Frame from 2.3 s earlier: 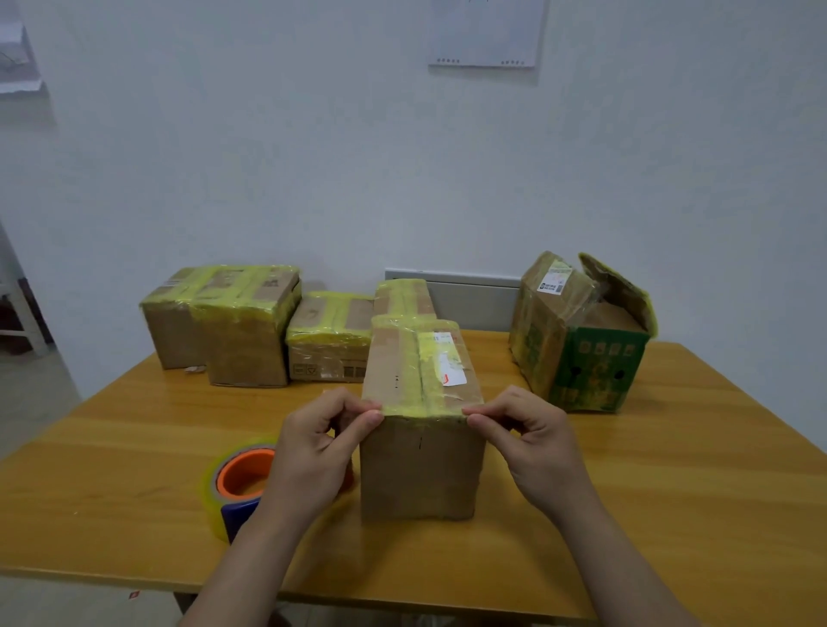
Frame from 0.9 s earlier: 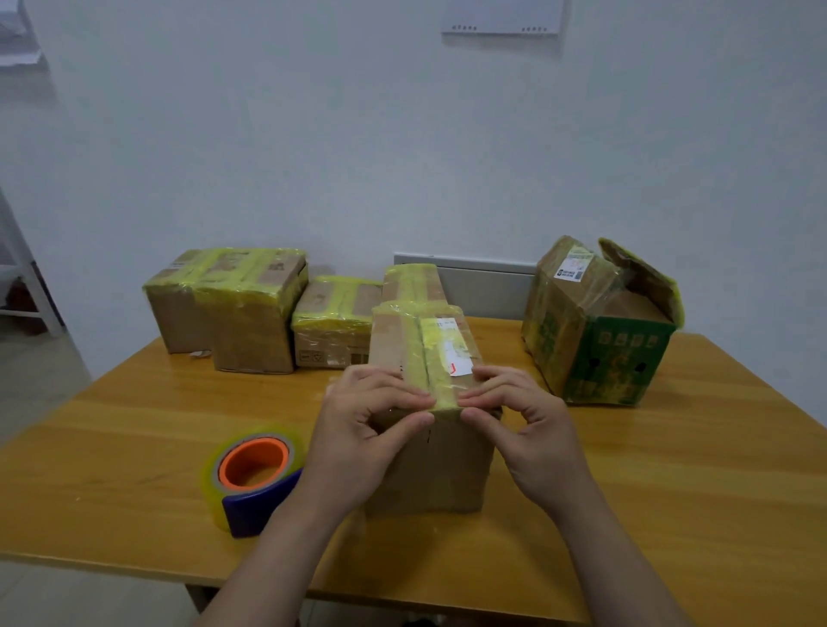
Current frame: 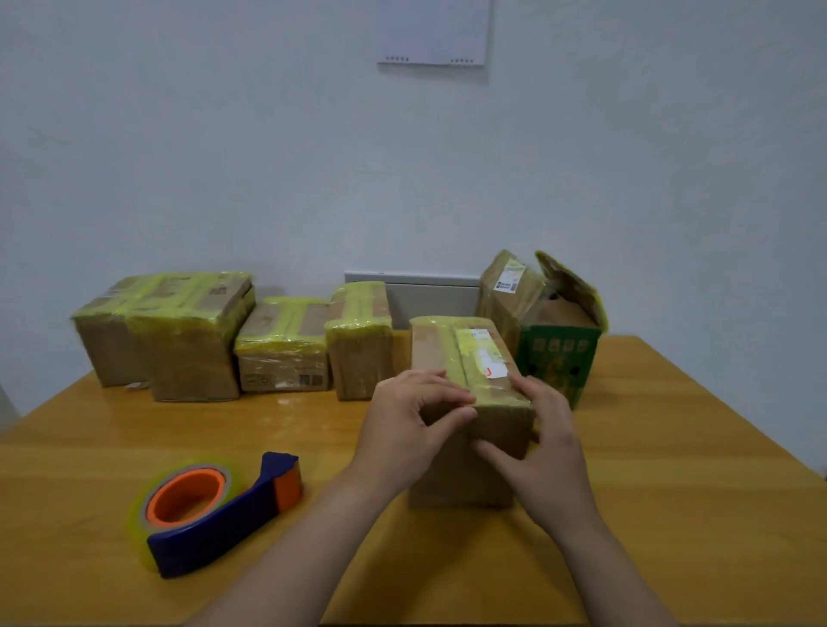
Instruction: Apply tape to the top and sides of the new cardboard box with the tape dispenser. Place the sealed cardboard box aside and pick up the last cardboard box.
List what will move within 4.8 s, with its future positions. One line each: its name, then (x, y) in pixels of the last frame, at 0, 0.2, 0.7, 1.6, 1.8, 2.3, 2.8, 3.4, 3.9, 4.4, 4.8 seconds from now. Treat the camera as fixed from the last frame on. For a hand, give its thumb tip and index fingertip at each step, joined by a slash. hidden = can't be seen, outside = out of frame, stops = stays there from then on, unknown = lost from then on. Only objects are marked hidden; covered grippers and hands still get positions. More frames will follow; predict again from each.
small taped brown box with white label: (468, 406) (458, 384) (434, 342) (433, 334) (433, 333) (428, 314) stops
large brown and green cardboard box: (545, 330) (545, 330) (545, 330) (530, 332) (532, 338) (602, 409) (597, 407) (567, 451) (405, 472) (378, 461) (378, 472)
left hand: (471, 407)/(472, 391) (459, 402)/(464, 361) (430, 363)/(432, 327) (424, 361)/(430, 304) (428, 358)/(425, 294) (547, 321)/(524, 294) (532, 326)/(512, 319) (500, 326)/(479, 362) (322, 324)/(301, 390) (321, 370)/(276, 292) (310, 377)/(305, 341)
right hand: (475, 442)/(503, 377) (460, 420)/(496, 354) (438, 371)/(465, 320) (534, 296)/(544, 294) (560, 306)/(551, 309) (737, 377)/(711, 393) (734, 366)/(738, 354) (728, 355)/(692, 379) (518, 333)/(507, 348) (463, 366)/(470, 322) (440, 372)/(435, 347)

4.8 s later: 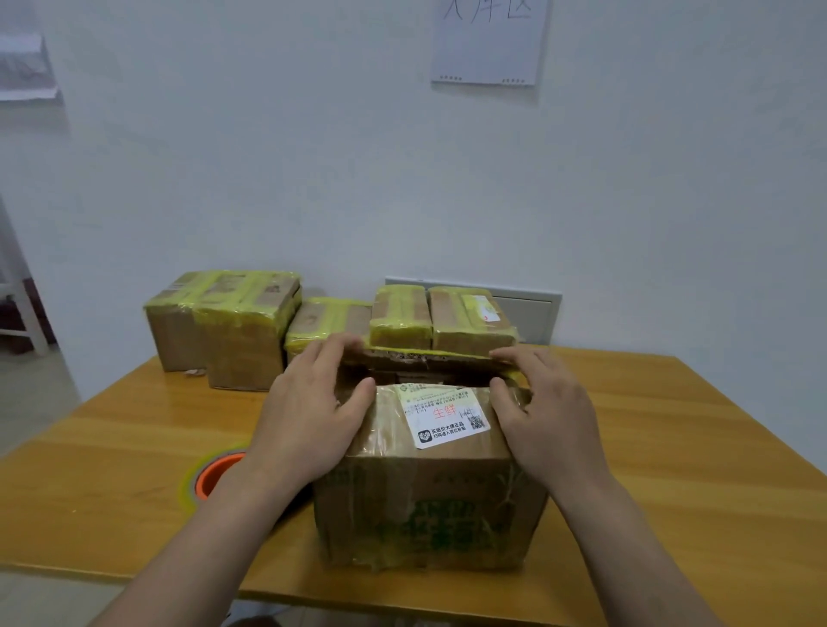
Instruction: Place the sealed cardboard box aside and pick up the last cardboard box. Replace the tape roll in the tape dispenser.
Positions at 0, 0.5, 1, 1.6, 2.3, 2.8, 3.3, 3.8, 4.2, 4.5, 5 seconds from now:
orange and blue tape dispenser with yellow tape: (230, 485) (230, 485) (267, 485) (271, 331) (423, 332) (415, 353) (396, 344) (392, 343) (390, 338) (387, 335) (371, 314)
left hand: (372, 372)/(367, 340) (389, 408)/(374, 359) (296, 454)/(274, 416) (280, 287)/(281, 300) (455, 290)/(445, 305) (455, 318)/(443, 328) (426, 301)/(414, 323) (423, 295)/(407, 320) (416, 288)/(406, 313) (407, 284)/(397, 315) (356, 262)/(367, 297)
right hand: (491, 377)/(487, 353) (403, 425)/(435, 358) (402, 415)/(409, 360) (437, 377)/(430, 375) (506, 329)/(484, 348) (486, 350)/(475, 359) (471, 337)/(461, 342) (461, 326)/(447, 336) (470, 324)/(456, 332) (468, 324)/(460, 326) (437, 337)/(416, 336)

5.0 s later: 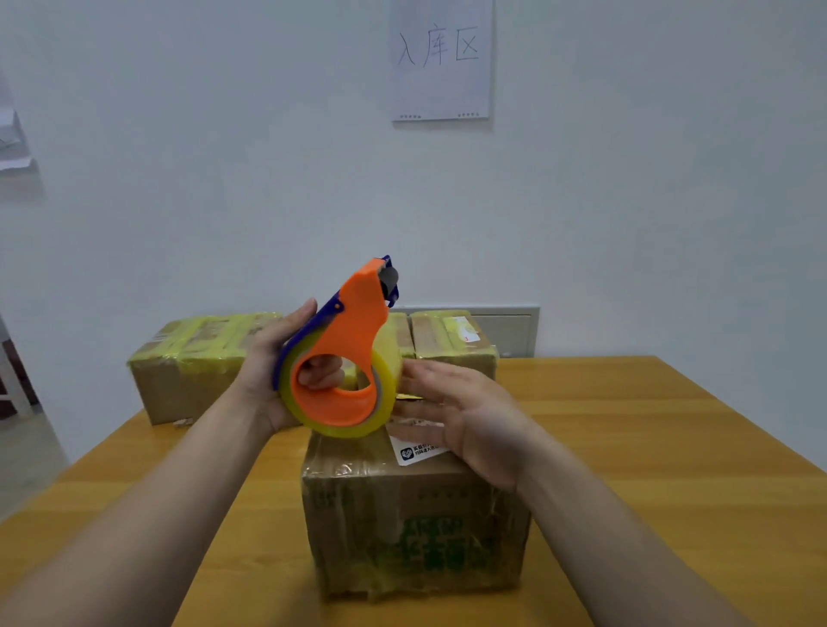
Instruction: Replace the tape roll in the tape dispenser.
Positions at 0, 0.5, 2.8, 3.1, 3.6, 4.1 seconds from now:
orange and blue tape dispenser with yellow tape: (341, 358) (341, 359) (306, 389) (323, 400) (285, 427) (312, 428)
left hand: (326, 308)/(341, 337) (316, 314)/(348, 347) (251, 410)/(317, 360) (328, 454)/(330, 370) (304, 475)/(243, 357) (317, 475)/(274, 351)
right hand: (411, 369)/(393, 369) (411, 369)/(402, 377) (397, 363)/(368, 394) (393, 345)/(341, 352) (271, 456)/(300, 367) (310, 413)/(333, 375)

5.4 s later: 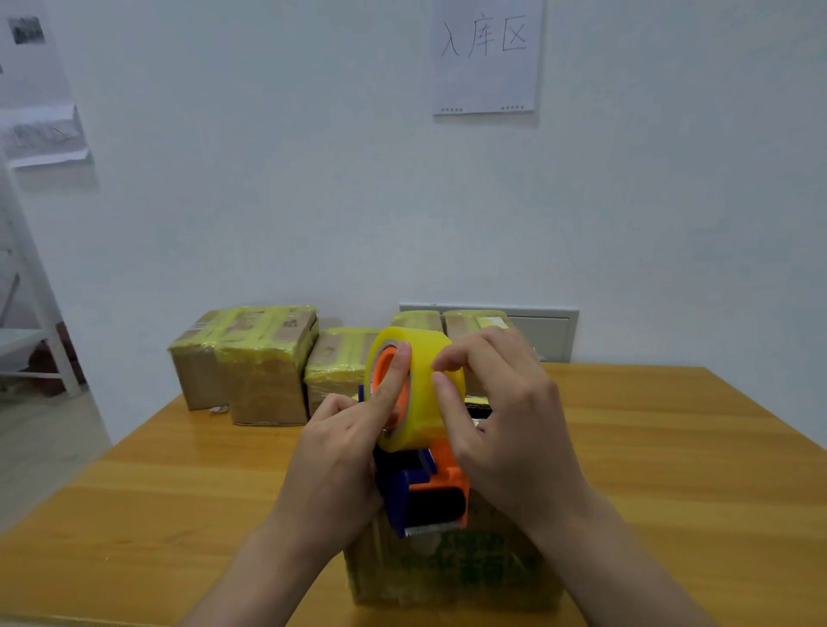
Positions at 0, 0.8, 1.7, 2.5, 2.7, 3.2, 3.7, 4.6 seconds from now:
left hand: (390, 457)/(405, 342) (402, 477)/(409, 345) (400, 489)/(407, 355) (387, 477)/(405, 350) (393, 486)/(403, 357) (389, 480)/(405, 357) (394, 482)/(406, 358) (397, 489)/(405, 361)
right hand: (440, 370)/(443, 372) (422, 386)/(441, 360) (407, 398)/(440, 377) (414, 376)/(426, 357) (409, 372)/(423, 355) (416, 372)/(427, 373) (417, 371)/(433, 370) (404, 394)/(436, 358)

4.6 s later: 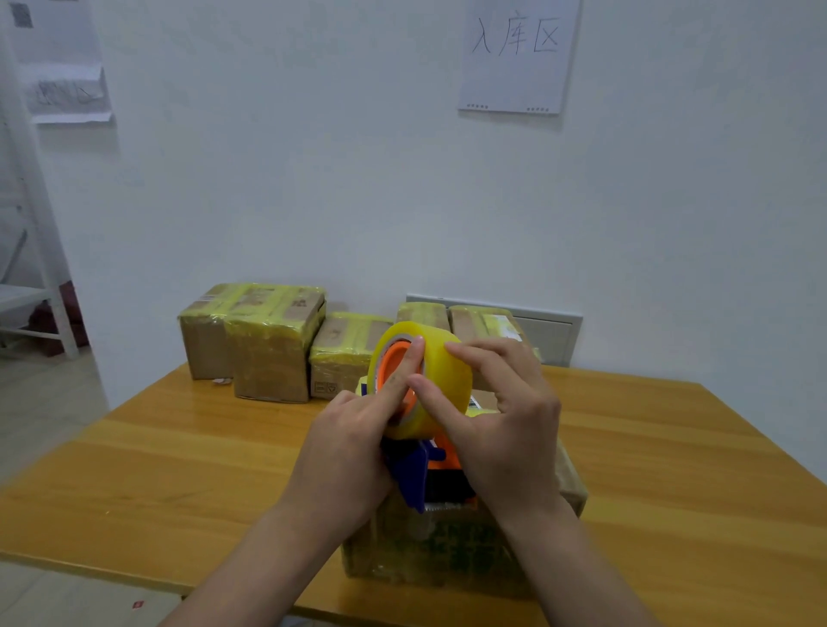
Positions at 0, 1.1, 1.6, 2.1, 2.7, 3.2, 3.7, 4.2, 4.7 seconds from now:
orange and blue tape dispenser with yellow tape: (420, 414) (418, 412) (418, 414) (418, 410) (417, 412) (420, 410) (420, 410) (417, 409) (308, 403)
left hand: (398, 468)/(419, 344) (403, 458)/(416, 341) (402, 457)/(415, 341) (402, 457)/(417, 340) (402, 455)/(414, 338) (394, 460)/(413, 341) (396, 458)/(416, 337) (402, 445)/(398, 333) (320, 441)/(259, 325)
right hand: (417, 375)/(449, 344) (427, 363)/(449, 362) (428, 362)/(447, 356) (423, 366)/(446, 347) (423, 369)/(450, 359) (459, 356)/(454, 355) (460, 350)/(461, 350) (449, 366)/(443, 354) (344, 356)/(323, 352)

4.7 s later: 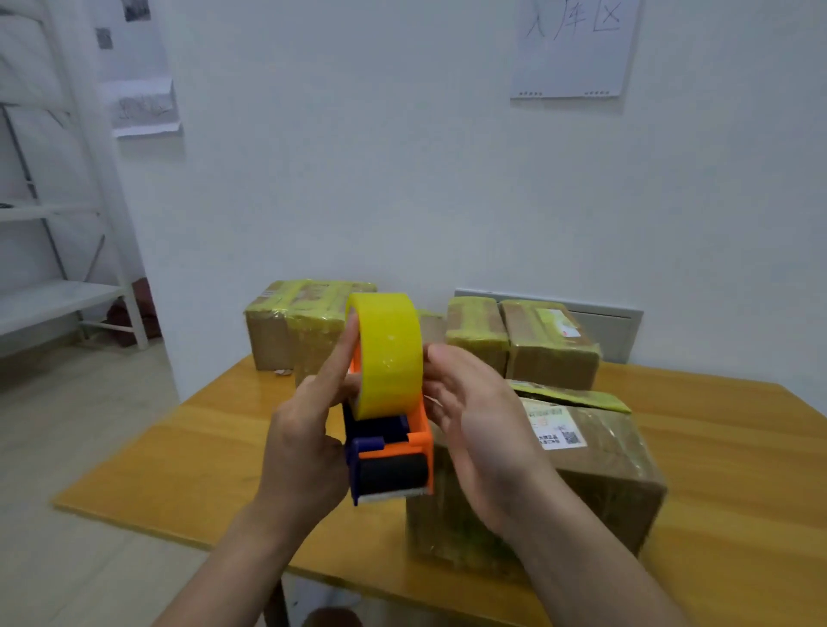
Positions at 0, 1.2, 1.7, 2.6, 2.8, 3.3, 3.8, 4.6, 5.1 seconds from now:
orange and blue tape dispenser with yellow tape: (388, 394) (435, 475) (429, 488) (423, 491) (424, 491) (423, 492) (423, 493) (419, 488) (419, 485)
left hand: (397, 431)/(343, 319) (414, 469)/(427, 434) (411, 448)/(435, 458) (420, 450)/(455, 452) (420, 455)/(453, 451) (418, 450)/(449, 456) (419, 456)/(449, 446) (414, 457)/(411, 453) (431, 489)/(421, 439)
right hand: (423, 349)/(399, 346) (439, 423)/(429, 424) (442, 447)/(418, 449) (433, 451)/(410, 443) (429, 458)/(411, 442) (438, 463)/(413, 443) (435, 461)/(417, 434) (437, 428)/(413, 443) (442, 425)/(415, 439)

